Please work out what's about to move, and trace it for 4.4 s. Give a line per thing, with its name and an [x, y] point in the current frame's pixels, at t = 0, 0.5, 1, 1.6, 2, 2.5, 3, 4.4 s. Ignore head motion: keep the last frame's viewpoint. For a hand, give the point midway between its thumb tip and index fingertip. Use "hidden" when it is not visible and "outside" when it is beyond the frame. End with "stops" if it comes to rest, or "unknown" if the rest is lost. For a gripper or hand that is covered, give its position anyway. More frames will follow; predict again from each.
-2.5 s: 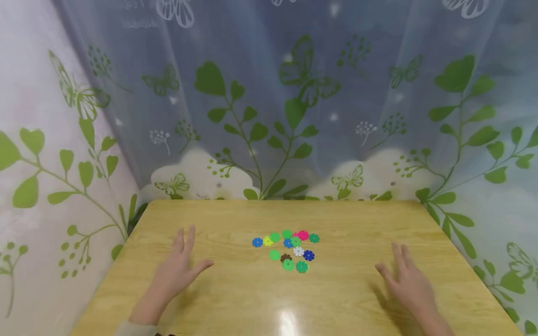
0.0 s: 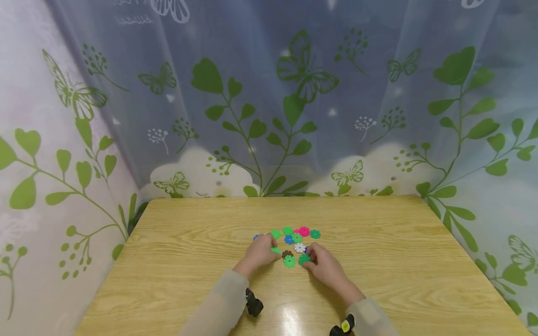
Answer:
light green snowflake disc: [276, 250] [273, 250] [278, 240] [285, 234] [286, 235] [287, 242] [284, 241] [272, 238]
teal green snowflake disc: [303, 259] [303, 257] [301, 243] [298, 236] [297, 236] [294, 240] [293, 241] [279, 237]
left hand: [279, 247] [277, 246] [279, 233] [288, 228] [288, 229] [288, 234] [290, 237] [280, 233]
right hand: [303, 255] [304, 252] [302, 240] [299, 234] [298, 234] [296, 239] [295, 241] [308, 258]

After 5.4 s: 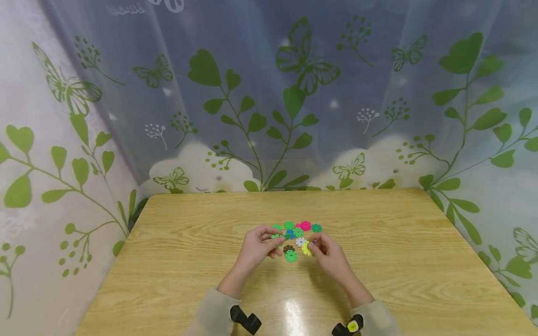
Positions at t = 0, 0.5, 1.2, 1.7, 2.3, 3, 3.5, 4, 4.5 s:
teal green snowflake disc: [283, 236] [286, 238] [287, 242] [290, 247] hidden hidden hidden hidden hidden
yellow snowflake disc: [306, 248] [301, 237] [298, 240] [299, 246] [298, 245] [299, 241] [299, 240] [296, 240] [292, 242]
left hand: [283, 232] [285, 234] [286, 237] [289, 242] [291, 242] [292, 238] stops
right hand: [307, 240] [304, 229] [299, 231] [300, 240] [300, 239] [300, 234] [299, 236] [295, 237] [302, 236]

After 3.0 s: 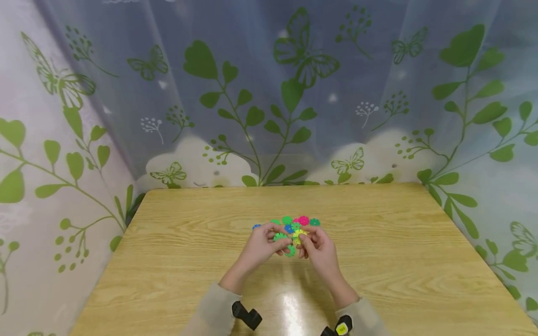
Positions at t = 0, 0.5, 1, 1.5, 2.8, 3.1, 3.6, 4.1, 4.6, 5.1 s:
right hand: [298, 229] [297, 231] [293, 233] [300, 232] [308, 234] [306, 236] [309, 235] [302, 232] [299, 233] [298, 234]

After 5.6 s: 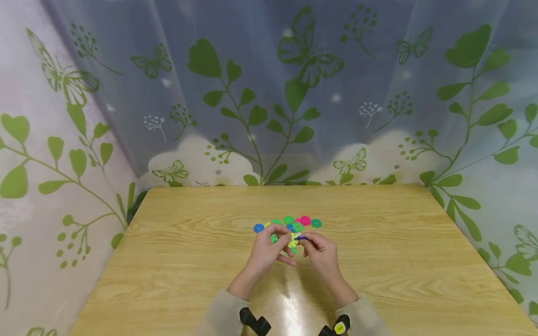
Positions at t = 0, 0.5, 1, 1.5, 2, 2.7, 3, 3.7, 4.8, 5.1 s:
yellow snowflake disc: [293, 241] [291, 235] [287, 234] [284, 233] [286, 236] stops
right hand: [298, 236] [299, 232] [301, 233] [309, 231] [316, 221] [313, 216] [313, 220] [315, 227] stops

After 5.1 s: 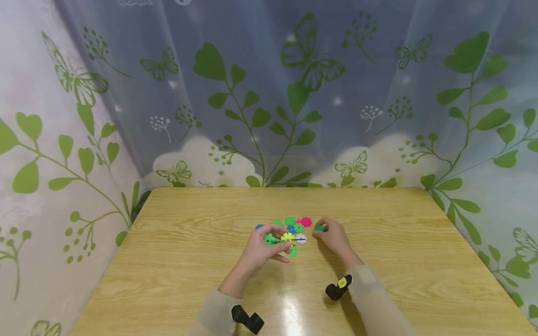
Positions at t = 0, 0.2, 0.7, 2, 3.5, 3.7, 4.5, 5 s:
light green snowflake disc: [270, 239] [268, 239] [266, 236] [269, 238] [277, 281] [277, 283] [269, 278] [270, 280]
teal green snowflake disc: [279, 240] [277, 239] [274, 235] [278, 236] [281, 272] [281, 273] [274, 268] [275, 269]
yellow snowflake disc: [288, 237] [286, 237] [283, 232] [286, 232] [285, 260] [284, 262] [278, 258] [279, 258]
dark blue snowflake disc: [299, 239] [298, 238] [293, 233] [295, 230] [290, 248] [289, 250] [282, 247] [283, 247]
teal green snowflake disc: [319, 228] [318, 226] [309, 225] [301, 225] [291, 237] [291, 238] stops
right hand: [312, 226] [310, 221] [303, 220] [301, 217] [292, 228] [294, 228] [302, 231] [300, 234]

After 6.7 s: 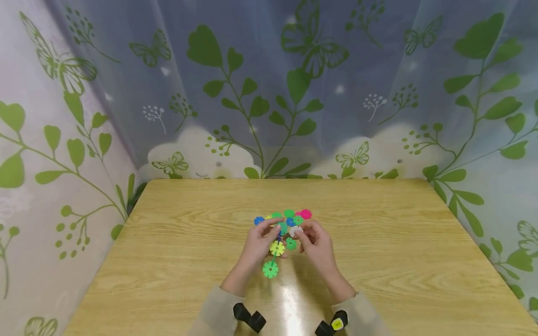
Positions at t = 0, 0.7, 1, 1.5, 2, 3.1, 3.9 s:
light green snowflake disc: [270, 269] [274, 271] [276, 274] [282, 274] [280, 276] [286, 278] [285, 280]
teal green snowflake disc: [274, 259] [277, 261] [280, 264] [284, 263] [282, 264] [288, 267] [286, 269]
yellow snowflake disc: [277, 248] [280, 250] [282, 252] [285, 252] [282, 253] [288, 255] [287, 257]
dark blue snowflake disc: [280, 237] [282, 240] [285, 241] [287, 240] [284, 241] [288, 242] [288, 245]
left hand: [283, 219] [286, 222] [288, 224] [289, 222] [285, 222] [289, 226] [289, 229]

